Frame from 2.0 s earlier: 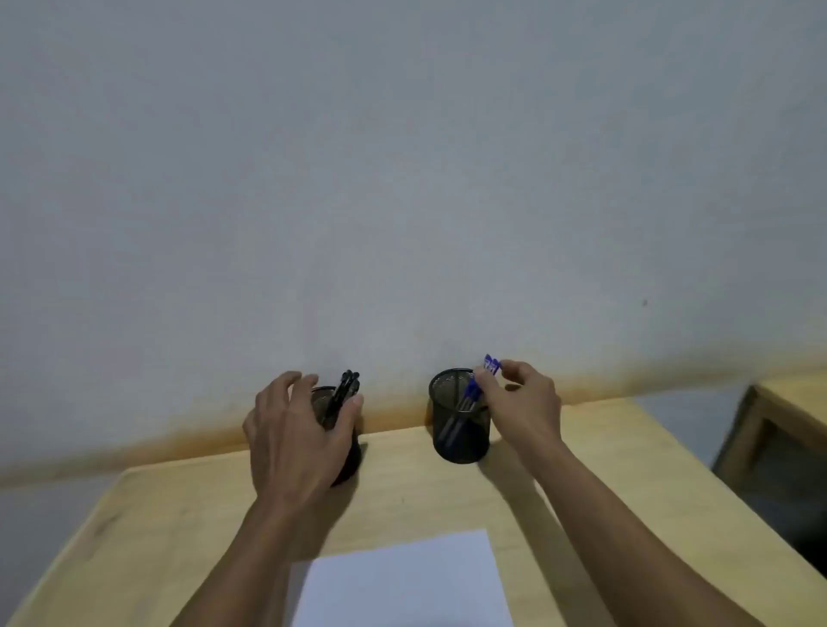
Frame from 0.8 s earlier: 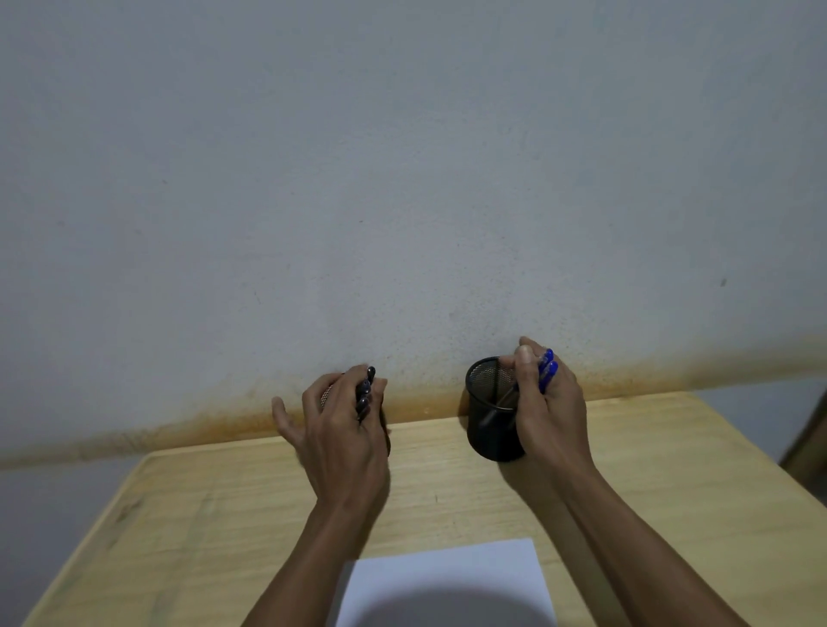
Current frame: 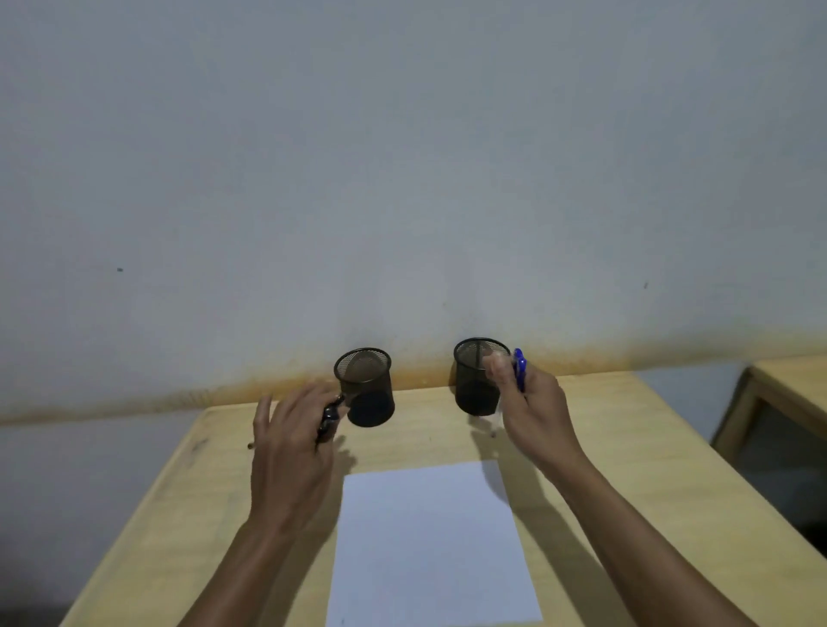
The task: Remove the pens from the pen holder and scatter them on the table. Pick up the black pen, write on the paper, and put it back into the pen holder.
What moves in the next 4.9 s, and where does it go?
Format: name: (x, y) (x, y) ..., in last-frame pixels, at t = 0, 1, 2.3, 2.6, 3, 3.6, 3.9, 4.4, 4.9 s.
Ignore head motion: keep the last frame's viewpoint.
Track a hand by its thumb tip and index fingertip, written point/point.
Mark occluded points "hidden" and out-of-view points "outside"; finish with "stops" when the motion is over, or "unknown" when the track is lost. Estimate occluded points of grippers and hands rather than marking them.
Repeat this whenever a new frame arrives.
black gel pen: (323, 420) hidden (271, 450) (378, 434) (479, 486) (544, 434) (478, 457) (467, 470) (447, 487)
black gel pen: (320, 425) (281, 494) (295, 475) stops
black gel pen: (326, 419) (318, 458) stops
black gel pen: (310, 416) (275, 452) stops
pair of blue pens: (519, 375) (524, 453) stops
white paper sheet: (430, 546) (430, 546) (430, 546) (430, 546) (430, 546) (430, 546) (430, 546) (430, 546) (451, 566)
clear pen cap with black clip: hidden hidden hidden (319, 475) (419, 518) (276, 513) (262, 508) (249, 520) (235, 533)
left hand: (332, 415)/(337, 395) (367, 443)/(333, 424) (270, 546)/(258, 536) (289, 521)/(278, 474) (414, 523)/(412, 511) (282, 518)/(282, 531) (259, 511)/(254, 519) (330, 500)/(325, 474) (328, 521)/(339, 501)
right hand: (499, 354)/(491, 396) (492, 415)/(499, 407) (279, 464)/(269, 451) (378, 425)/(374, 430) (473, 477)/(466, 482) (536, 420)/(536, 430) (471, 443)/(469, 450) (459, 457)/(457, 462) (418, 491)/(432, 485)

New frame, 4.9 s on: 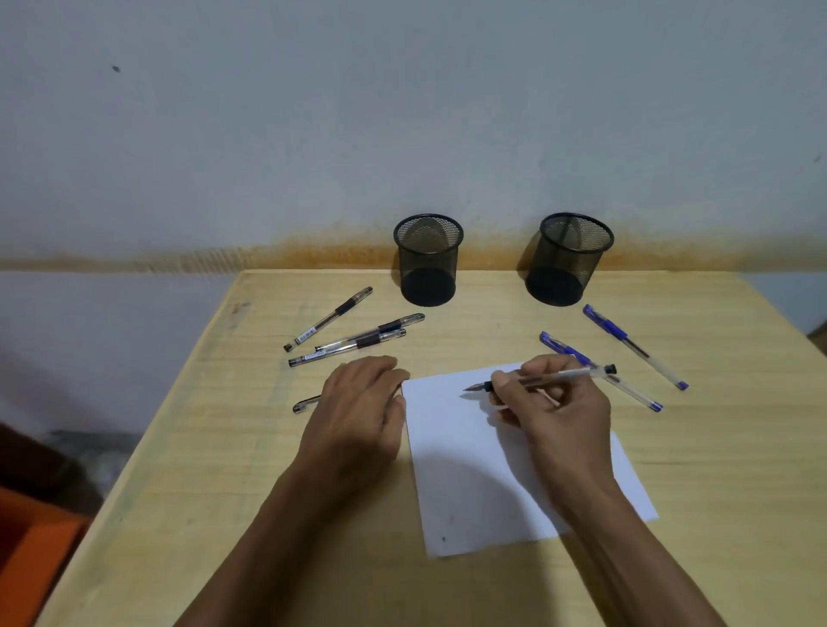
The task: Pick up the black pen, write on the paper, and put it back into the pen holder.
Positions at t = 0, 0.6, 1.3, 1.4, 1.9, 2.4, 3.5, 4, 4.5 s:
black gel pen: (540, 380) (484, 375) (479, 383) (480, 385) (473, 382) (479, 379) (483, 380) (501, 370) (534, 385)
left hand: (394, 400)/(401, 380) (391, 424)/(396, 388) (390, 426)/(398, 395) (391, 427)/(398, 395) (392, 425)/(397, 394) (393, 426)/(398, 393) (393, 425)/(397, 395) (393, 425)/(399, 393) (301, 404)/(299, 394)
right hand: (504, 380)/(520, 375) (424, 380)/(431, 379) (415, 383)/(436, 390) (414, 386)/(438, 392) (412, 389)/(434, 393) (418, 386)/(439, 392) (423, 388)/(444, 397) (437, 369)/(448, 370) (474, 385)/(481, 373)

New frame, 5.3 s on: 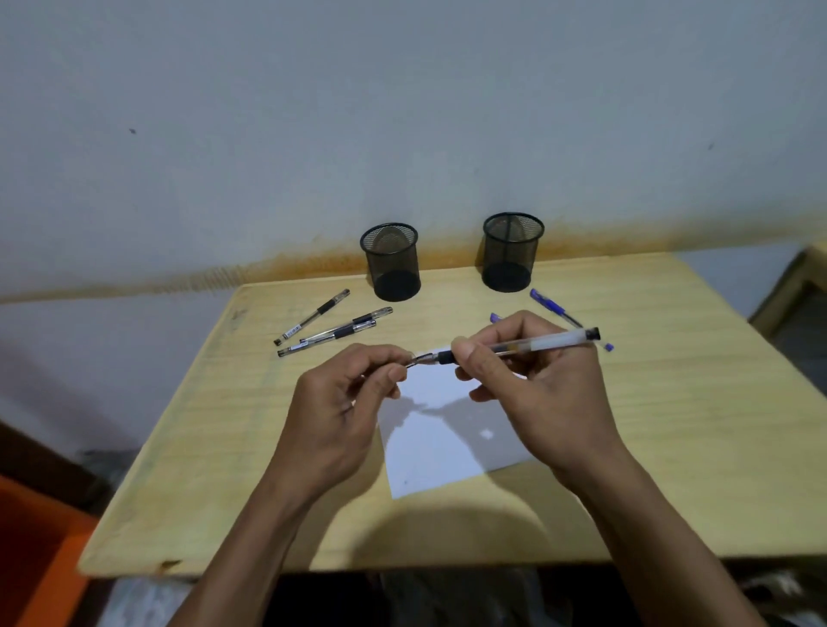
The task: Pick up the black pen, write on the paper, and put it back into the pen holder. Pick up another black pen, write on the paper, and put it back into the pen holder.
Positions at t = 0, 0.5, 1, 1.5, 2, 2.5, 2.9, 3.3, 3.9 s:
black gel pen: (510, 348) (502, 345) (446, 317) (453, 293) (421, 209) (408, 238) (404, 241) stops
clear pen cap with black clip: (415, 362) (419, 369) (383, 351) hidden hidden hidden hidden hidden hidden
left hand: (392, 368)/(408, 357) (412, 367)/(429, 364) (380, 351)/(390, 355) (401, 307)/(383, 293) (397, 246)/(354, 226) (396, 245)/(370, 226) (397, 246)/(370, 228) (343, 270)/(320, 252) (329, 371)/(322, 371)
right hand: (459, 344)/(472, 353) (456, 343)/(455, 351) (475, 330)/(484, 290) (449, 280)/(456, 263) (421, 192)/(427, 203) (412, 216)/(418, 221) (420, 215)/(430, 219) (401, 271)/(401, 274) (338, 328)/(340, 323)

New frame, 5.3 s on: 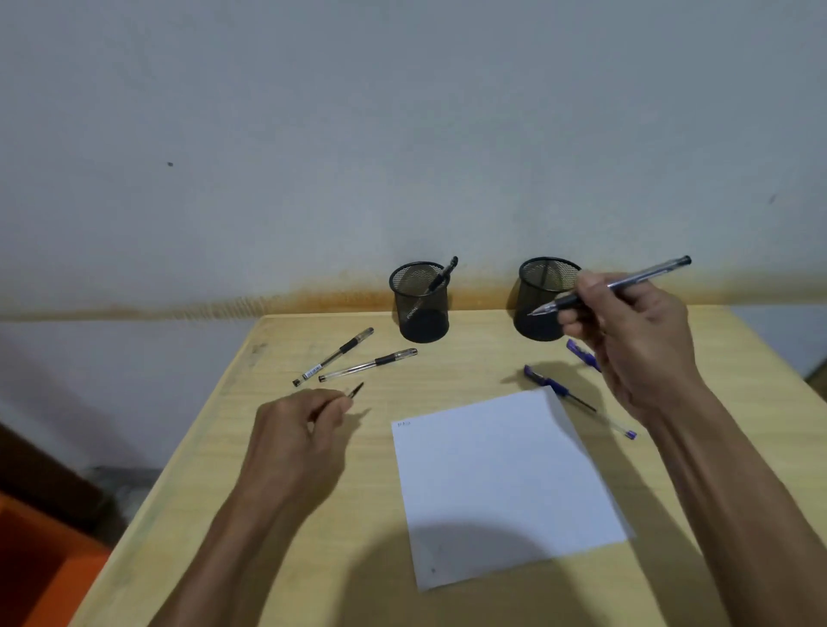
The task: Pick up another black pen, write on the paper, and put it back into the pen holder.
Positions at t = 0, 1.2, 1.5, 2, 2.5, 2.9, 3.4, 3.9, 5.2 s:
black gel pen: (610, 287) (493, 409) (470, 414) (473, 412) (480, 411) (479, 411) (480, 413) (480, 414) (494, 406)
clear pen cap with black clip: (351, 393) (368, 388) stops
left hand: (344, 397)/(352, 409) (402, 435)/(402, 423) (403, 439)/(400, 426) (403, 438)/(399, 424) (404, 437)/(399, 424) (404, 438)/(400, 424) (402, 437)/(399, 423) (404, 437)/(400, 424) (362, 402)/(362, 396)
right hand: (582, 273)/(576, 287) (438, 419)/(440, 410) (408, 418)/(427, 419) (422, 419)/(433, 422) (427, 420)/(437, 422) (426, 420)/(437, 421) (427, 419)/(438, 424) (429, 421)/(440, 426) (438, 396)/(446, 396)

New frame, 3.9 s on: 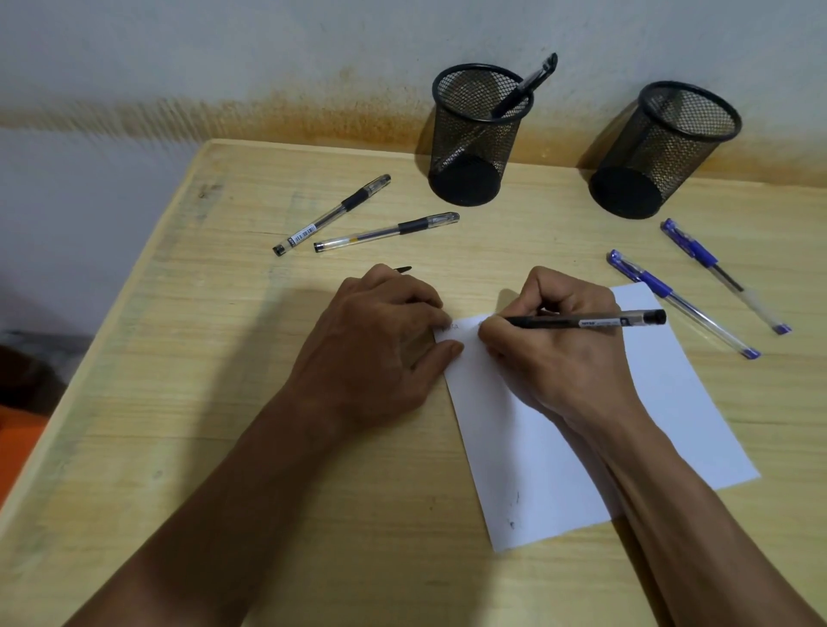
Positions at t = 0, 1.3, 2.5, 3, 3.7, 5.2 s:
black gel pen: (576, 321) (596, 309) (795, 304) (781, 301) outside hidden
clear pen cap with black clip: (402, 270) (397, 275) (625, 370) (635, 359) hidden hidden
left hand: (455, 344)/(444, 322) (388, 288)/(386, 279) (589, 352)/(656, 378) (606, 357)/(652, 376) outside outside
right hand: (490, 323)/(509, 331) (516, 289)/(526, 290) (696, 311)/(680, 326) (781, 291)/(751, 295) outside outside

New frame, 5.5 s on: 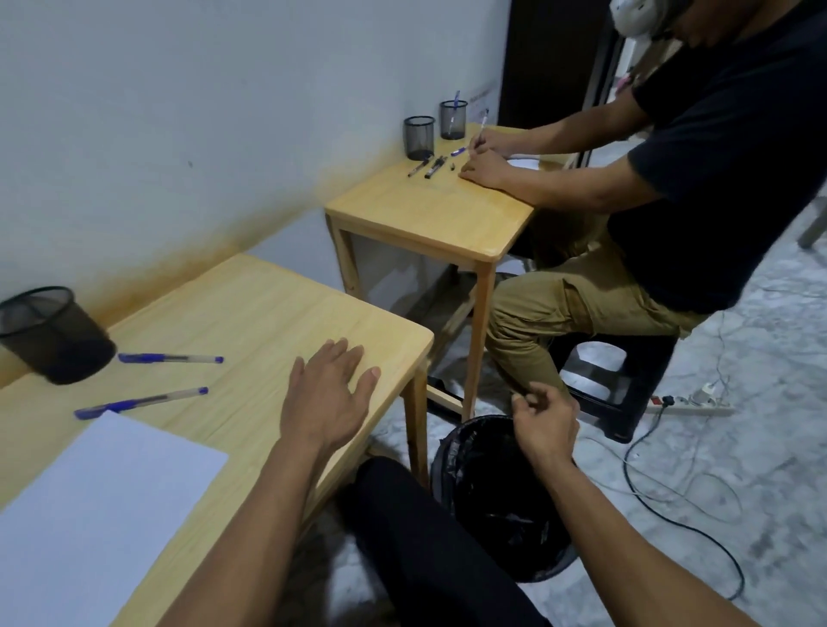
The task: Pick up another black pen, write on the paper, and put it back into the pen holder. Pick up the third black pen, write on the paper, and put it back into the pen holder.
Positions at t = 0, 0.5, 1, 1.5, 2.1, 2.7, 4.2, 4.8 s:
black gel pen: outside outside outside outside outside outside (73, 448) (53, 481)
left hand: (371, 364)/(358, 344) (135, 465)/(129, 440) outside outside outside outside outside outside
right hand: (517, 396)/(529, 387) (210, 392)/(204, 399) outside outside outside outside outside outside

